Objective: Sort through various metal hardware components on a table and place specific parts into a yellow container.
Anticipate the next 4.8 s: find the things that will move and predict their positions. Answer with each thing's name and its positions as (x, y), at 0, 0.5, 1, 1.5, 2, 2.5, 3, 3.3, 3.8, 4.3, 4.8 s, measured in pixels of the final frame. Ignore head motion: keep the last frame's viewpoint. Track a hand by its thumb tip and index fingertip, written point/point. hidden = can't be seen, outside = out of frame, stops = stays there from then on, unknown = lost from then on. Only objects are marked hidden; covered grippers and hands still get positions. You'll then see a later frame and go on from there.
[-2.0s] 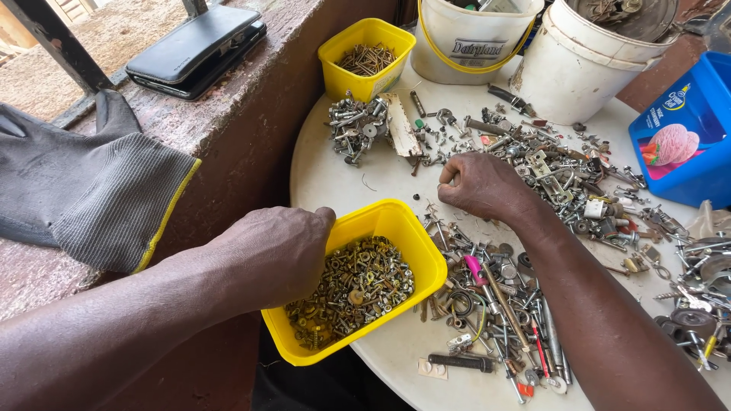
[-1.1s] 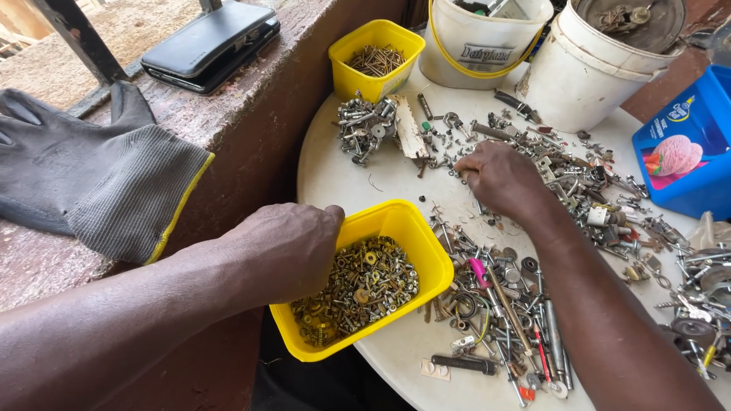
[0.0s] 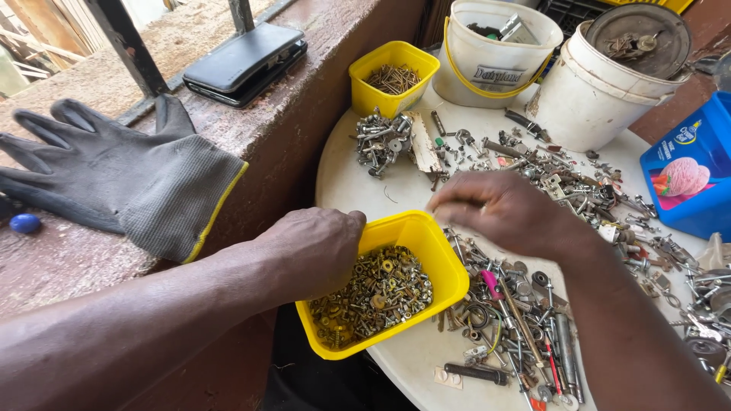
yellow plastic tub of small screws and nuts: (379, 285) (373, 284) (370, 286) (370, 286) (371, 287) (365, 286) (367, 289) (364, 288) stops
small silver screw: hidden hidden hidden hidden (453, 168) (403, 249) hidden hidden hidden hidden hidden
left hand: (343, 249)/(347, 241) (338, 256)/(339, 244) (336, 255)/(337, 246) (335, 256)/(334, 251) (339, 258)/(337, 249) (328, 254)/(334, 247) (332, 257)/(333, 248) (327, 263)/(332, 247) stops
right hand: (442, 209)/(426, 211) (469, 164)/(463, 157) (465, 164)/(456, 159) (459, 173)/(450, 167) (456, 168)/(449, 165) (417, 241)/(399, 232) (470, 186)/(463, 189) (455, 188)/(453, 185) (459, 192)/(455, 192) (477, 184)/(465, 184) (480, 172)/(464, 175)

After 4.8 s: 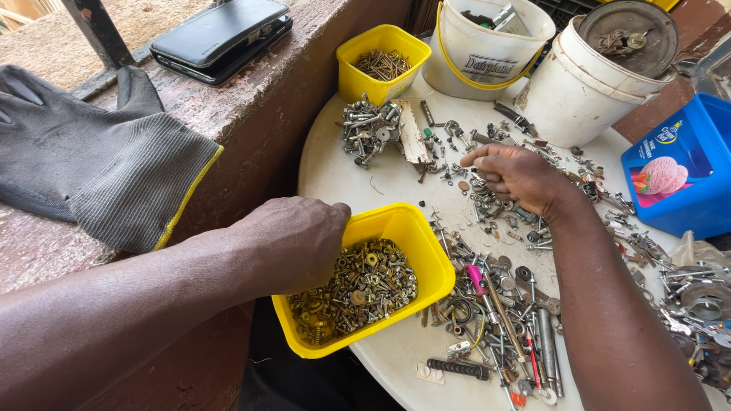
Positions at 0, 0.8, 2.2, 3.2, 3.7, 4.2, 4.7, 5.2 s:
right hand: (481, 165)/(464, 167) (458, 189)/(450, 187) (471, 186)/(471, 198) (450, 201)/(451, 204) (413, 214)/(398, 215) (488, 150)/(471, 150) (464, 187)/(451, 174) (468, 172)/(461, 159)

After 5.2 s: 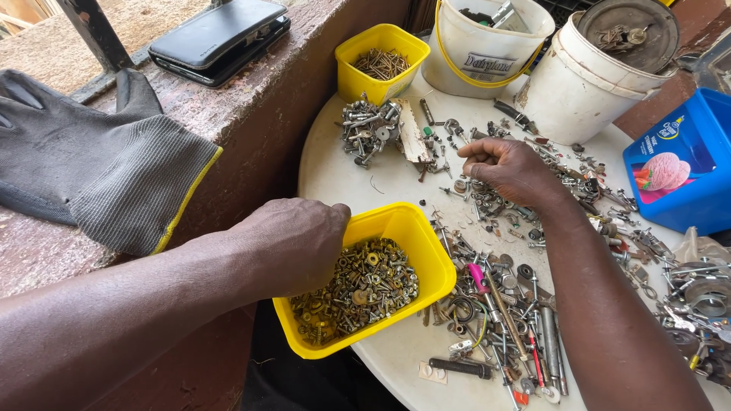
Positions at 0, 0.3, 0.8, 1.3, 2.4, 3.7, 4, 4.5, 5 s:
left hand: (325, 252)/(328, 240) (326, 255)/(328, 240) (325, 254)/(328, 238) (325, 254)/(327, 238) (321, 257)/(326, 236) (314, 251)/(324, 223) (319, 245)/(330, 217) (319, 237)/(328, 212) (317, 244)/(328, 237)
right hand: (467, 171)/(460, 158) (466, 173)/(458, 163) (462, 163)/(460, 166) (472, 187)/(465, 180) (463, 183)/(459, 180) (520, 203)/(510, 197) (408, 227)/(387, 210) (522, 201)/(500, 200) (530, 209)/(504, 211)

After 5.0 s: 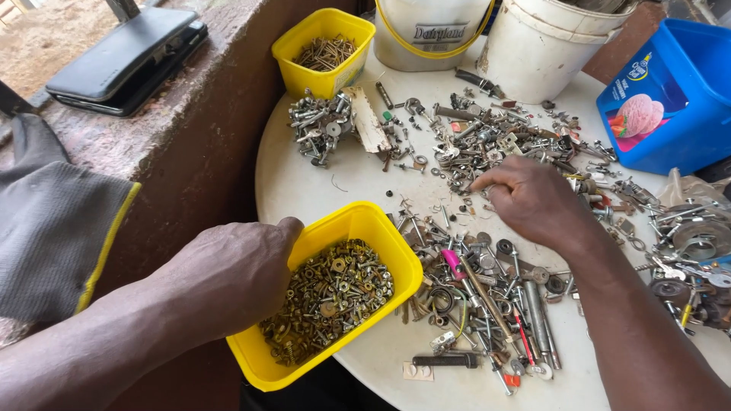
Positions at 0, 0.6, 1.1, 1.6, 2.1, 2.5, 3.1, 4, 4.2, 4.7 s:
right hand: (497, 187)/(472, 192) (486, 205)/(466, 209) (495, 200)/(475, 196) (484, 224)/(461, 227) (487, 213)/(478, 216) (443, 222)/(442, 223) (503, 190)/(497, 189) (502, 191)/(489, 187) (497, 192)/(488, 189) (524, 213)/(504, 216)

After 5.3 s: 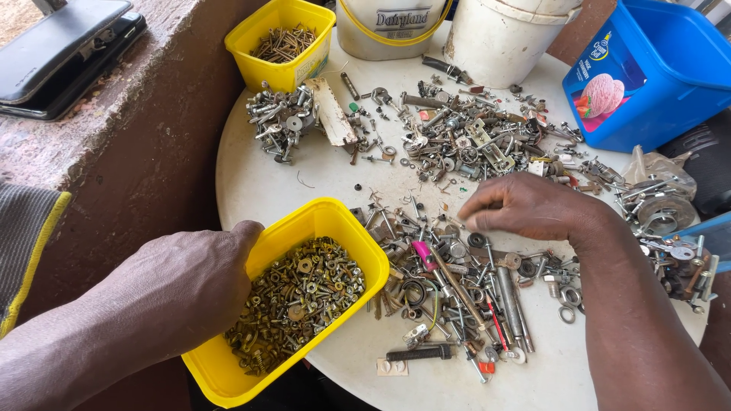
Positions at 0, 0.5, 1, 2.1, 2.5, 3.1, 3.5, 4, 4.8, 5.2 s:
yellow plastic tub of small screws and nuts: (287, 303) (286, 302) (284, 303) (285, 303) (283, 301) (284, 299) (284, 298) (283, 298) (310, 266) (313, 265)
left hand: (231, 273)/(245, 256) (227, 276)/(246, 253) (228, 277)/(246, 255) (227, 277)/(245, 250) (225, 276)/(244, 248) (221, 279)/(243, 253) (222, 278)/(242, 252) (220, 280)/(240, 253) (253, 235)/(259, 229) (261, 234)/(269, 221)
right hand: (468, 225)/(458, 224) (473, 212)/(442, 213) (455, 181)/(435, 171) (414, 202)/(400, 202) (436, 179)/(421, 173) (455, 174)/(445, 173) (434, 175)/(435, 180) (434, 181)/(437, 191) (431, 189)/(429, 191) (394, 196)/(392, 185)

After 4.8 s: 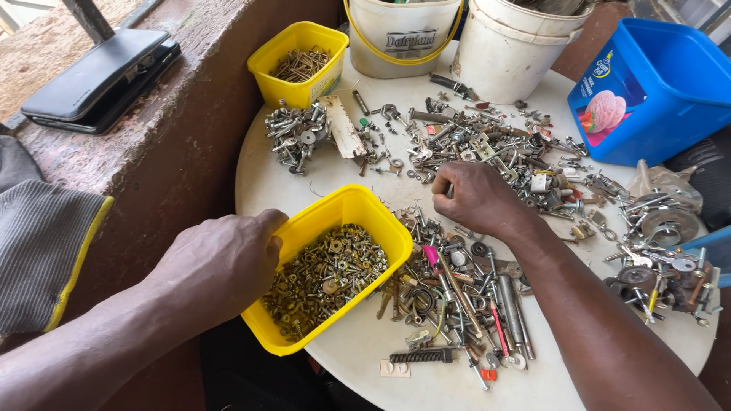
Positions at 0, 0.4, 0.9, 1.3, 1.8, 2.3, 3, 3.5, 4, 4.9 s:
yellow plastic tub of small screws and nuts: (323, 269) (327, 269) (327, 271) (327, 271) (329, 274) (327, 253) (310, 256) (301, 252) (303, 248) (313, 234)
small metal nut: hidden hidden hidden hidden hidden hidden hidden (373, 170) (401, 230) (424, 225)
left hand: (271, 239)/(276, 234) (278, 238)/(285, 227) (281, 233)/(318, 215) (306, 245)/(339, 235) (296, 221)/(316, 219) (289, 209)/(311, 184) (271, 227)/(288, 185) (266, 219)/(277, 194) (264, 218)/(280, 185) (275, 213)/(291, 176)
right hand: (440, 198)/(439, 200) (404, 203)/(402, 192) (463, 194)/(466, 194) (436, 194)/(435, 194) (443, 175)/(431, 169) (439, 190)/(428, 177) (425, 175)/(418, 177) (379, 171)/(370, 167) (404, 227)/(394, 230) (432, 222)/(414, 227)

